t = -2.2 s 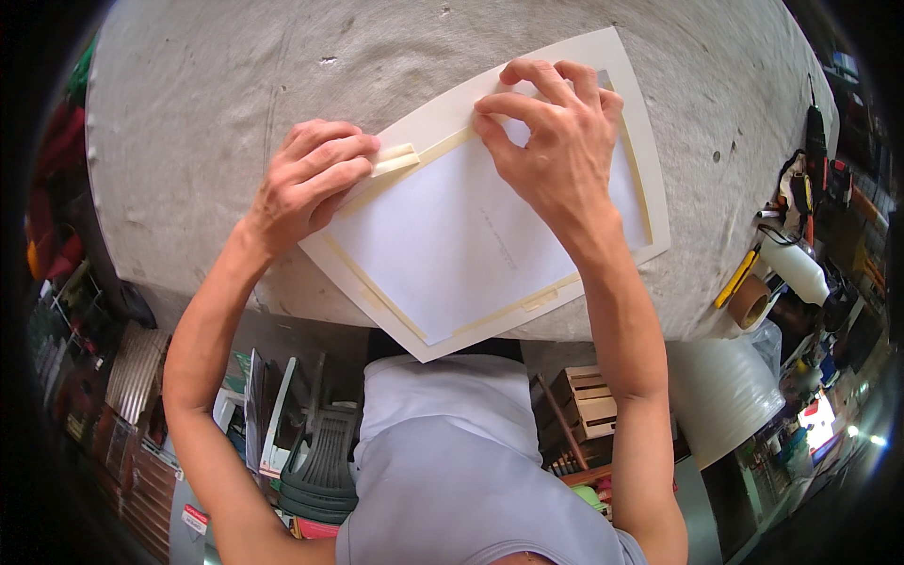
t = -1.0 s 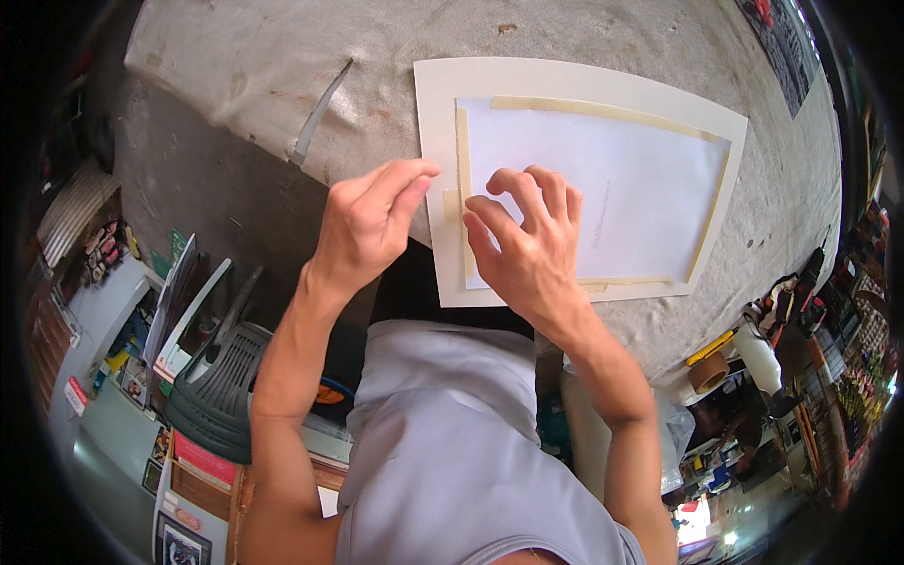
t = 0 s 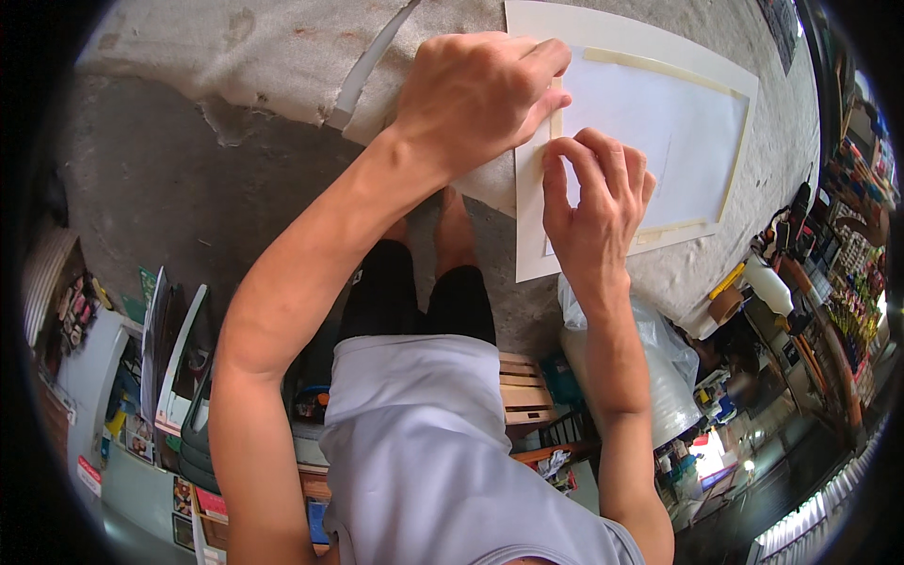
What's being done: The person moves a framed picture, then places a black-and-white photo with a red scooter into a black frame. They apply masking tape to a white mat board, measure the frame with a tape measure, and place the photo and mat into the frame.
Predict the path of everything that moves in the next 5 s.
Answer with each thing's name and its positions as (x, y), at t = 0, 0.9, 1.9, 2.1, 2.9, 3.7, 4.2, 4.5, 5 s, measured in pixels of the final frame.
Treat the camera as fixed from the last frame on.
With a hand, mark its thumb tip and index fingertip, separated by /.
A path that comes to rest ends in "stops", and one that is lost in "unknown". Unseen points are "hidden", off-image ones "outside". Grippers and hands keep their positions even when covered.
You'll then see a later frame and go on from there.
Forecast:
mat board, black front and white back: (650, 144) (651, 146) (653, 145) (653, 145) (649, 149) (659, 164) (656, 165) (651, 166) (650, 158)
black-and-white photo with one red scooter: (653, 145) (656, 149) (659, 148) (658, 148) (649, 151) (660, 162) (643, 155) stops
short piece of masking tape: hidden (546, 155) (541, 155) (540, 155) (538, 180) hidden hidden hidden hidden
left hand: (563, 100)/(543, 78) (569, 98)/(551, 73) (570, 98)/(552, 74) (569, 98)/(552, 74) (563, 99)/(548, 76) (614, 209)/(620, 199) (602, 238)/(622, 226) stops
right hand: (556, 157)/(561, 147) (558, 156)/(563, 149) (553, 152)/(565, 148) (550, 158)/(563, 162) (552, 205)/(546, 188) (642, 241)/(654, 260) (625, 248)/(639, 255) stops

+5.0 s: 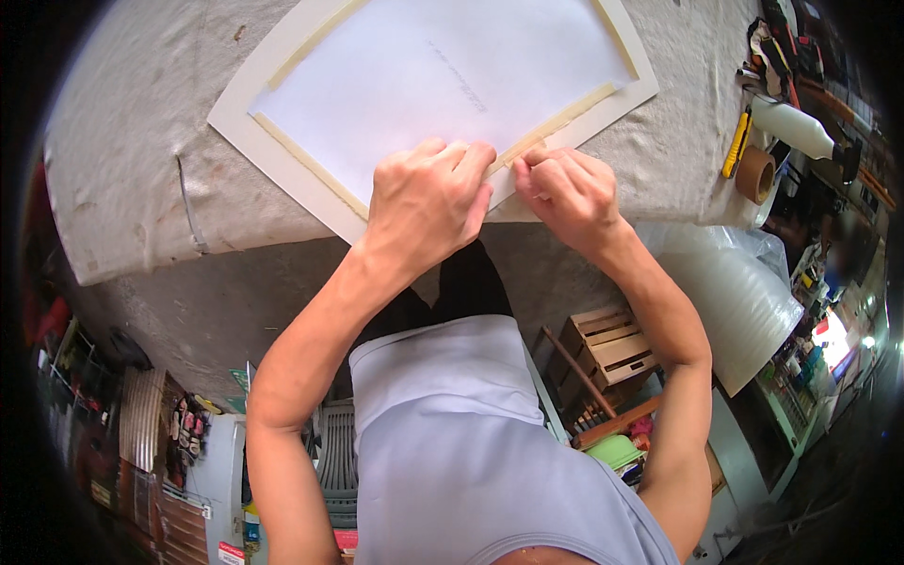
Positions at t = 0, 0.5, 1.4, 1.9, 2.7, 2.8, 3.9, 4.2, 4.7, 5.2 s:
mat board, black front and white back: (438, 82) (438, 84) (428, 83) (429, 78) (432, 75) (443, 79) (457, 58) stops
black-and-white photo with one red scooter: (441, 78) (441, 78) (432, 76) (434, 73) (436, 71) (445, 75) (457, 58) stops
short piece of masking tape: (531, 151) (532, 152) (532, 150) (537, 150) (544, 152) (557, 148) hidden hidden hidden hidden
left hand: (480, 186)/(486, 163) (480, 184)/(484, 162) (485, 181)/(486, 161) (488, 177)/(483, 159) (484, 181)/(483, 161) (483, 182)/(482, 161) outside/(538, 497) (534, 539)/(562, 464) (729, 392)/(734, 306) (746, 446)/(811, 391)
right hand: (525, 175)/(536, 178) (523, 180)/(532, 178) (529, 187)/(537, 180) (521, 173)/(524, 165) (555, 153)/(573, 158) (579, 152)/(597, 162) (524, 556)/outside (533, 533)/(513, 510) (672, 466)/(680, 470) (757, 410)/(776, 363)

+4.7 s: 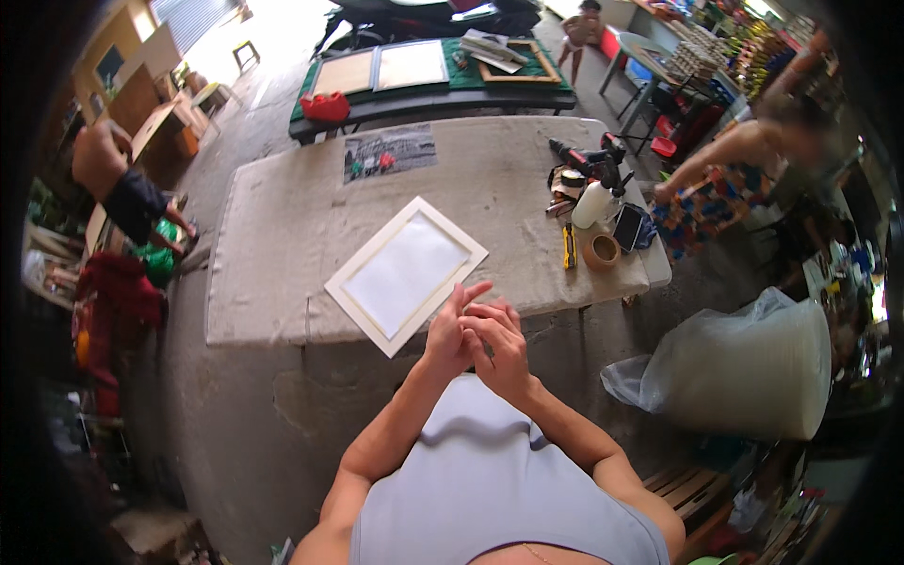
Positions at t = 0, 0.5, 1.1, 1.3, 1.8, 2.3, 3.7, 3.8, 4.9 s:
mat board, black front and white back: (407, 274) (407, 274) (407, 274) (405, 278) (409, 286) (388, 281) (370, 244) (370, 244) (386, 264)
black-and-white photo with one red scooter: (407, 274) (407, 274) (407, 274) (405, 278) (407, 284) (386, 277) (280, 213) (276, 212) (265, 276)
left hand: (449, 281)/(481, 279) (579, 336)/(558, 264) (435, 323)/(414, 317) (385, 348)/(367, 354) (386, 350)/(383, 349) (360, 330)/(330, 323) (246, 264)/(246, 269) (233, 263)/(235, 268) (201, 319)/(209, 307)
right hand: (467, 332)/(462, 324) (565, 313)/(536, 283) (546, 338)/(549, 344) (554, 354)/(555, 354) (551, 359)/(552, 356) (472, 286)/(479, 287) (341, 268)/(350, 271) (347, 265)/(355, 270) (342, 274)/(338, 257)

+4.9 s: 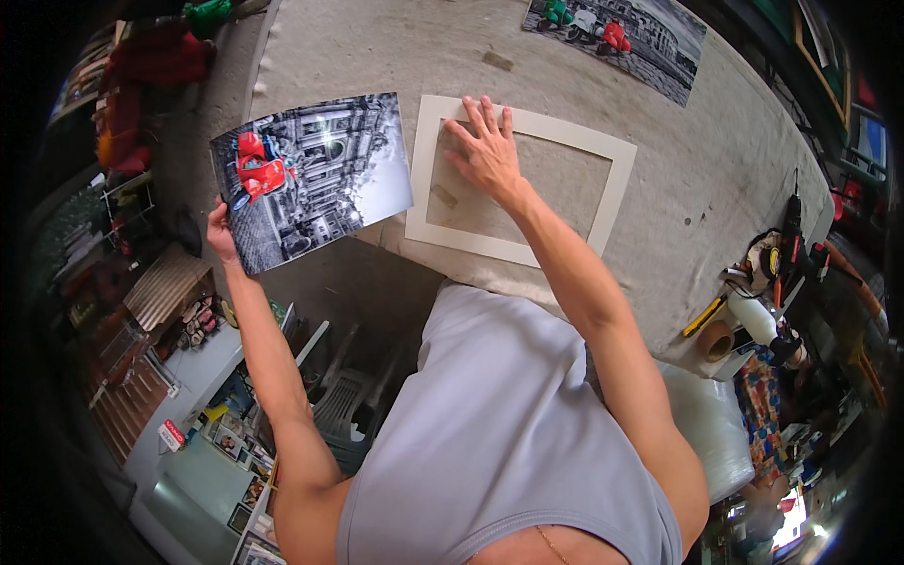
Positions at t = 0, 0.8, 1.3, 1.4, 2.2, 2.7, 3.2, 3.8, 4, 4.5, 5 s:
mat board, black front and white back: (518, 186) (516, 191) (516, 191) (516, 191) (815, 256) (781, 174) (738, 156) stops
black-and-white photo with one red scooter: (316, 177) (420, 34) outside outside stops
left hand: (220, 208)/(231, 187) (302, 73)/(302, 71) (368, 11)/(349, 14) (380, 43)/(365, 47) (549, 79)/(540, 58) (518, 191)/(501, 178) (460, 216)/(446, 208) (350, 197)/(352, 211) (328, 202)/(325, 201) (311, 219)/(322, 196) (258, 195)/(262, 179)
right hand: (448, 153)/(451, 121) (523, 41)/(519, 40) (617, 116)/(632, 113) (622, 190)/(644, 188) (816, 314)/(821, 309) (718, 221)/(726, 219) (683, 221)/(690, 212) (520, 237)/(531, 231) (450, 242)/(463, 230) (363, 203)/(393, 193) (412, 225)/(422, 226)

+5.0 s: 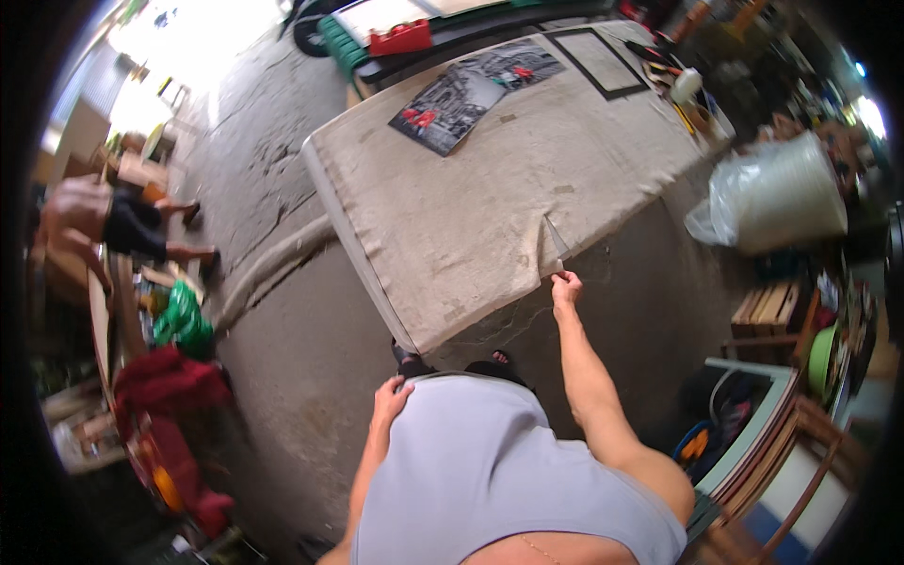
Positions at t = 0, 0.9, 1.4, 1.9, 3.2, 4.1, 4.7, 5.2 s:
mat board, black front and white back: (597, 62) (597, 62) (597, 62) (592, 70) (620, 136) stops
yellow and black tape measure: (657, 71) (657, 71) (657, 71) (647, 73) (677, 163) stops
left hand: (412, 386)/(401, 378) (530, 283)/(521, 265) (584, 153)/(569, 154) (579, 113)/(558, 111) (667, 167)/(662, 170) (656, 178)/(641, 169) (661, 170)/(642, 161) (661, 171)/(642, 159)
right hand: (552, 273)/(557, 269) (634, 343)/(634, 345) (669, 223)/(669, 224) (638, 76)/(643, 69) (674, 168)/(672, 163) (676, 156)/(674, 160) stops

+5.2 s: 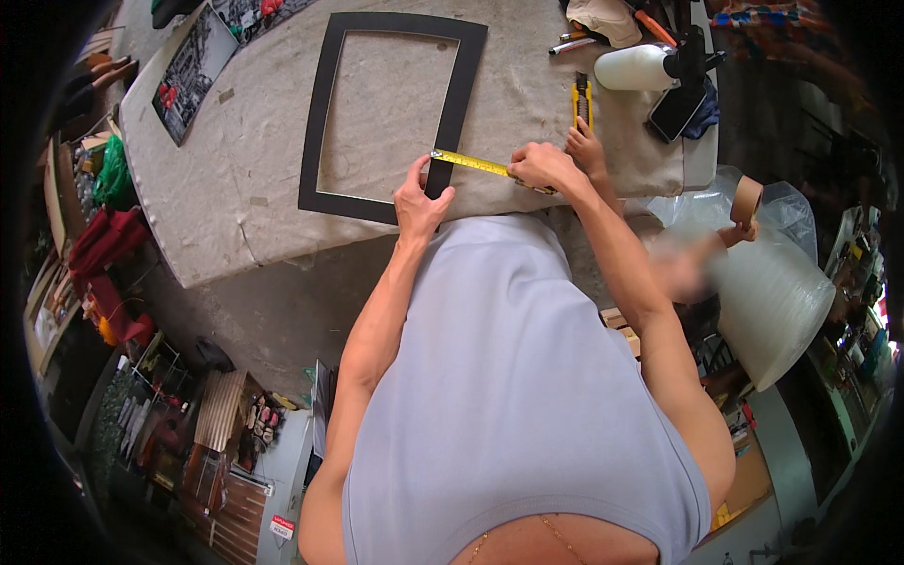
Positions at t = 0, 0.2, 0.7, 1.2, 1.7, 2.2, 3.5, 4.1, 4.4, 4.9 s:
mat board, black front and white back: (390, 117) (390, 119) (390, 119) (387, 100) outside outside outside stops
black-and-white photo with one red scooter: (192, 75) (192, 75) (192, 75) (192, 75) (192, 75) (192, 75) (213, 69) (167, 82) (177, 49) (260, 30)
yellow and black tape measure: (525, 174) (525, 175) (524, 174) (536, 157) (550, 145) (519, 139) (493, 116) (445, 118) (442, 116) (437, 113)
left hand: (448, 188)/(428, 156) (448, 188)/(428, 156) (447, 189)/(428, 157) (434, 198)/(420, 164) (394, 27)/outside (347, 42)/(359, 11) (201, 115)/(181, 137) (132, 141)/(135, 130) (123, 108)/(125, 94) (209, 69)/(188, 75)
right hand: (514, 171)/(514, 168) (517, 171)/(513, 169) (516, 172)/(512, 170) (518, 145)/(538, 104) (524, 145)/(535, 118) (498, 144)/(506, 124) (487, 122)/(498, 98) (441, 123)/(454, 100) (438, 122)/(450, 98) (433, 119)/(447, 97)

